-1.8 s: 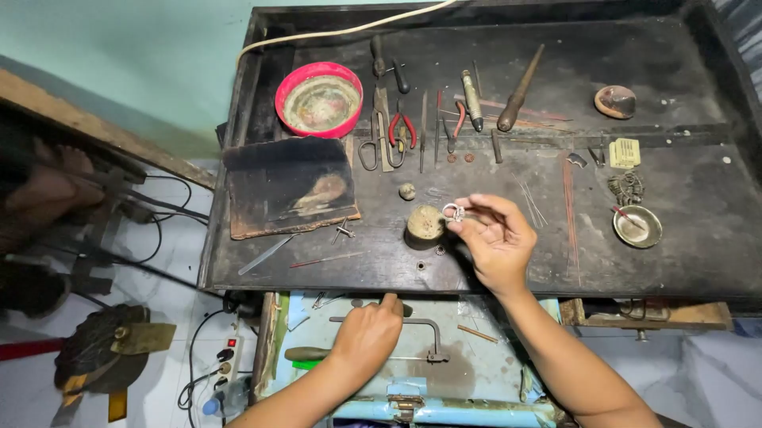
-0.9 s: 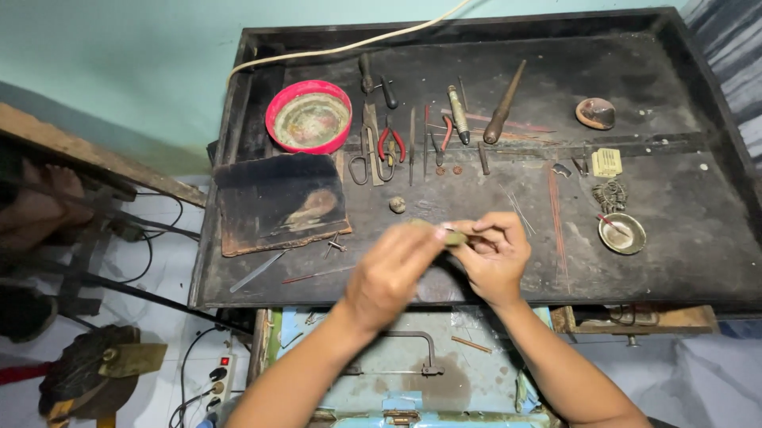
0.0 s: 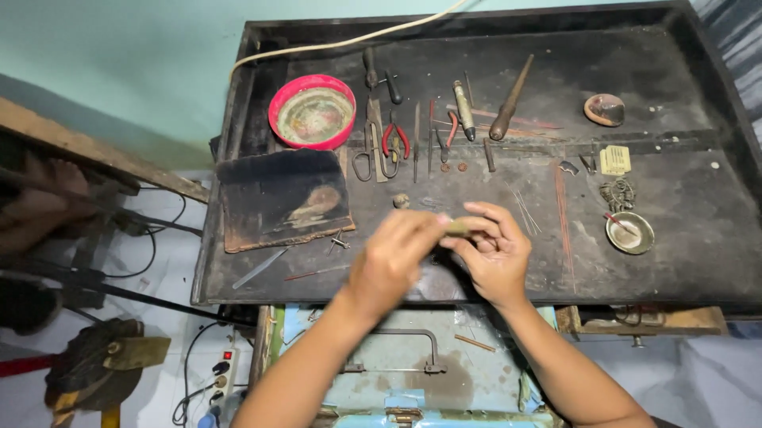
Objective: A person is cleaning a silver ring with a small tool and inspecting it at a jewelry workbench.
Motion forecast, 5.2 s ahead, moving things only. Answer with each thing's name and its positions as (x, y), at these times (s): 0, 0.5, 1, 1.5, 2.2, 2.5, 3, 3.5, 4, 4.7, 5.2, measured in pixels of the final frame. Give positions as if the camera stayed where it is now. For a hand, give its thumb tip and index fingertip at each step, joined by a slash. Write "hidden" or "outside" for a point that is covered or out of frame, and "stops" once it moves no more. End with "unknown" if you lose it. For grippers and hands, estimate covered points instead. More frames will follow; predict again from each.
silver ring: (442, 225) (432, 221) (428, 227) (427, 229) stops
small brass-bristle brush: (460, 226) (420, 213) (416, 218) (418, 226) (383, 207) (394, 205) (378, 209) (404, 225) (398, 224) (399, 216) (389, 216)
left hand: (426, 228)/(447, 228) (397, 211)/(417, 207) (394, 215)/(410, 217) (400, 226)/(416, 225) (368, 214)/(378, 205) (369, 211)/(387, 203) (378, 228)/(391, 220) (405, 245)/(417, 233) (397, 244)/(415, 222) (375, 229)/(392, 224) (374, 219)/(380, 207)
right hand: (447, 238)/(468, 206) (427, 232)/(437, 203) (419, 239)/(430, 212) (427, 239)/(434, 218) (427, 241)/(435, 210) (428, 240)/(428, 219) (429, 242)/(432, 221) (427, 244)/(431, 223) (426, 244)/(435, 215) (428, 240)/(431, 219) (421, 243)/(430, 220)

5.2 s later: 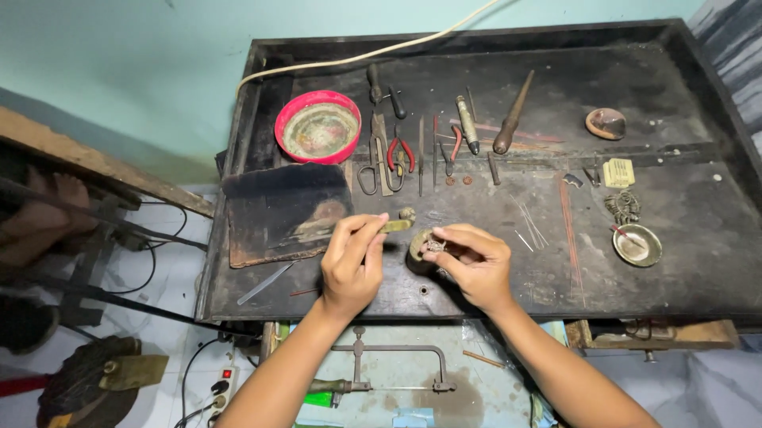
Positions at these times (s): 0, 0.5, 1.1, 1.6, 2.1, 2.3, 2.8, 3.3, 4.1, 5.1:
silver ring: (435, 244) (432, 237) (426, 240) (427, 241) (428, 243) (431, 246) (439, 252) (428, 237) hidden (415, 233)
small brass-bristle brush: (395, 226) (395, 225) (435, 253) (440, 255) (398, 219) (433, 252) (418, 245) (401, 223) (438, 241) (425, 244)
left hand: (381, 229)/(387, 217) (381, 229)/(385, 217) (406, 256)/(424, 247) (408, 253)/(434, 249) (369, 221)/(388, 216) (411, 243)/(425, 244) (391, 246)/(414, 239) (381, 225)/(395, 219) (416, 240)/(430, 238) (407, 243)/(421, 239)
right hand: (427, 253)/(436, 230) (427, 249)/(434, 227) (426, 255)/(430, 231) (423, 253)/(430, 231) (420, 253)/(425, 228) (426, 254)/(427, 231) (422, 252)/(424, 232) (425, 249)/(435, 221) (425, 242)/(431, 231) (405, 251)/(417, 230)

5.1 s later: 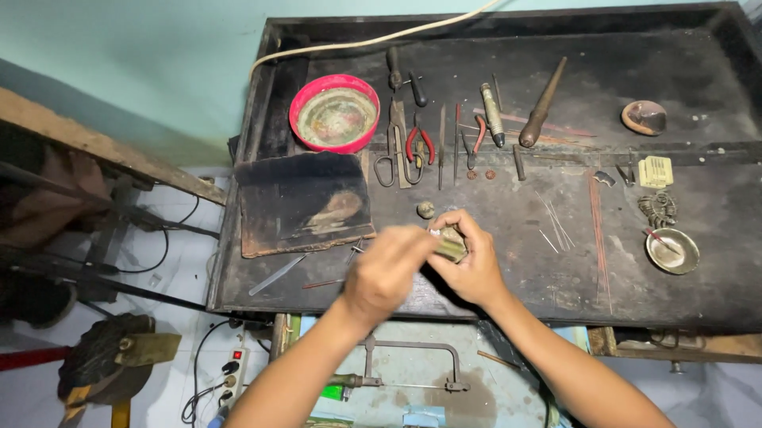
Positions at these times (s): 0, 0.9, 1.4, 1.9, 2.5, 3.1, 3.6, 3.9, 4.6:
small brass-bristle brush: (448, 247) (446, 248) (432, 231) (419, 221) (413, 223) (423, 242) stops
left hand: (429, 245)/(443, 241) (422, 243)/(443, 240) (406, 228)/(430, 225) (391, 215)/(412, 210) (394, 217)/(408, 212) (411, 229)/(428, 227) (408, 235)/(427, 232) (404, 231)/(418, 225) (403, 234)/(422, 230)

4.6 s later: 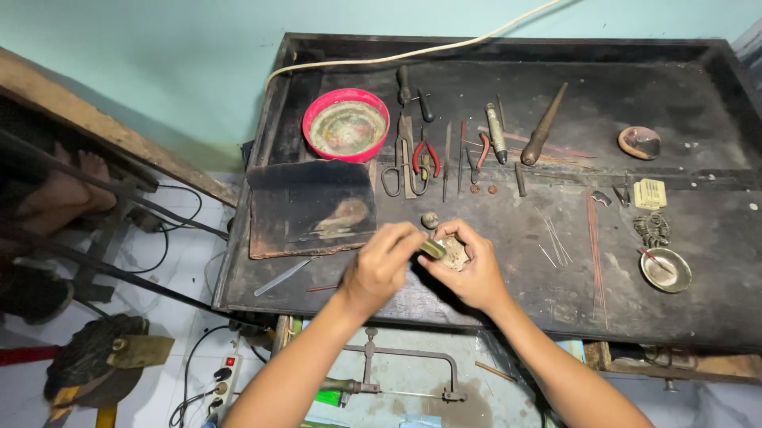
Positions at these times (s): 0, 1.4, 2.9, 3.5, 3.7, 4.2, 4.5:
silver ring: hidden (438, 247) (434, 246) (434, 248) (437, 248) (452, 261) (488, 271)
small brass-bristle brush: (431, 248) (424, 242) (425, 227) (419, 225) (413, 221) (417, 244) (453, 240)
left hand: (411, 241)/(429, 238) (404, 237)/(421, 232) (397, 228)/(420, 219) (402, 231)/(416, 221) (408, 245)/(425, 235) (436, 274)/(437, 261) (472, 273)/(473, 265)
right hand: (422, 261)/(437, 241) (425, 263)/(439, 241) (426, 260)/(437, 240) (423, 258)/(434, 239) (433, 256)/(436, 239) (449, 271)/(454, 247) (483, 280)/(487, 257)

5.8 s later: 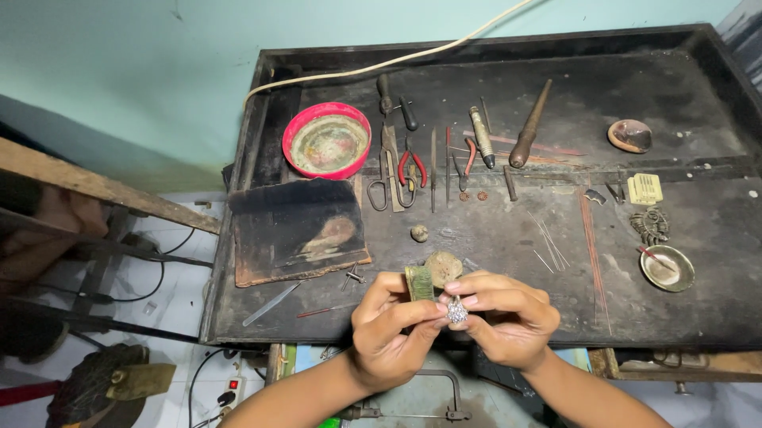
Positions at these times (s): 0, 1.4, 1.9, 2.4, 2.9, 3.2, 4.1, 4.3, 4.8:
silver ring: (457, 311) (453, 299) stops
small brass-bristle brush: (419, 284) (420, 272) (416, 269) (417, 270) (415, 270) (415, 271) (415, 271) (417, 272) (421, 274)
left hand: (440, 317)/(440, 310) (437, 303)/(439, 296) (438, 305)/(438, 289) (440, 305)/(438, 292) (441, 305)/(436, 292) (441, 305)/(437, 293) (442, 305)/(435, 295) (441, 308)/(436, 297) (444, 311)/(442, 301)
right hand: (454, 318)/(468, 304) (450, 305)/(464, 292) (453, 306)/(458, 290) stops

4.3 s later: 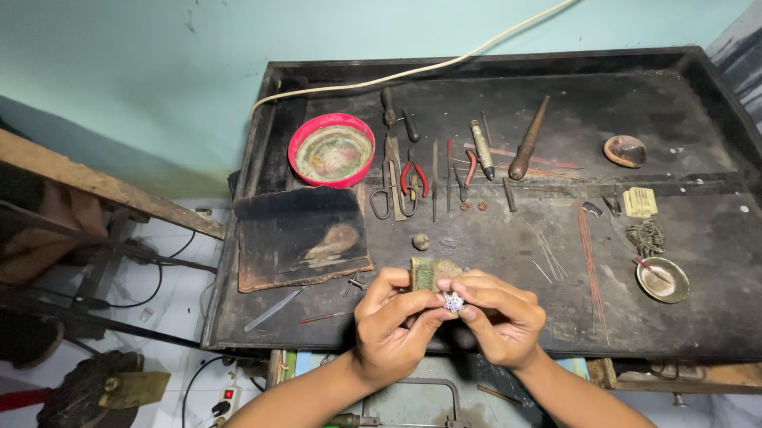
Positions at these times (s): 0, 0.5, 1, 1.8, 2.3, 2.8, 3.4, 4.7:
silver ring: (452, 302) (455, 303) (456, 296) (457, 255) (468, 260) (449, 269) (446, 270) (425, 322)
small brass-bristle brush: (423, 275) (426, 276) (424, 265) (417, 261) (454, 320) (501, 397) stops
left hand: (445, 310)/(440, 300) (448, 313)/(446, 304) (444, 304)/(443, 291) (422, 275)/(420, 240) (455, 370)/(478, 366) (428, 314)/(398, 263) (380, 257)/(393, 216) (464, 414)/(517, 416)
right hand: (463, 307)/(454, 291) (462, 311)/(456, 295) (457, 311)/(462, 286) (454, 277)/(468, 241) (468, 271)/(474, 249) (443, 285)/(457, 266) (445, 282)/(454, 270) (443, 338)/(431, 316)

